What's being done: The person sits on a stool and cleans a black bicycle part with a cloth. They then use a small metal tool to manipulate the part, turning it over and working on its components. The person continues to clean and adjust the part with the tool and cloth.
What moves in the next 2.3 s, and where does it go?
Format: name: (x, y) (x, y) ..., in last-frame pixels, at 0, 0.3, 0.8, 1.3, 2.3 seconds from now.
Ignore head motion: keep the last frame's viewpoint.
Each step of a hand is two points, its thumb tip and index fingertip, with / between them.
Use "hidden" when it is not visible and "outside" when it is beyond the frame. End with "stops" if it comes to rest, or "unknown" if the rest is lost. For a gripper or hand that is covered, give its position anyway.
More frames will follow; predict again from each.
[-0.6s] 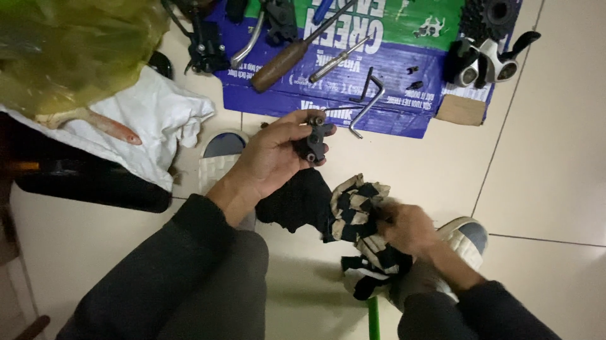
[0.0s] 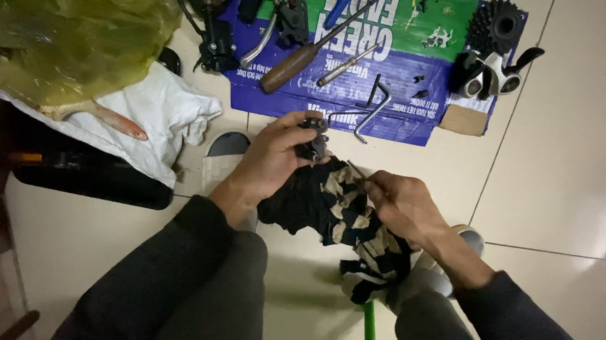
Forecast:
black bicycle part: (313, 140) (303, 132) (314, 133) (321, 131) (359, 128)
long thin dark hex key: (347, 112) (347, 112) (340, 107) (358, 155) (407, 153)
left hand: (313, 131)/(322, 113) (302, 122)/(309, 106) (311, 122)/(325, 107) (325, 119)/(334, 100) (377, 153)/(374, 104)
right hand: (370, 188)/(367, 189) (357, 178)/(363, 170) (348, 122)/(349, 118) (375, 137)/(377, 123) (414, 157)/(415, 162)

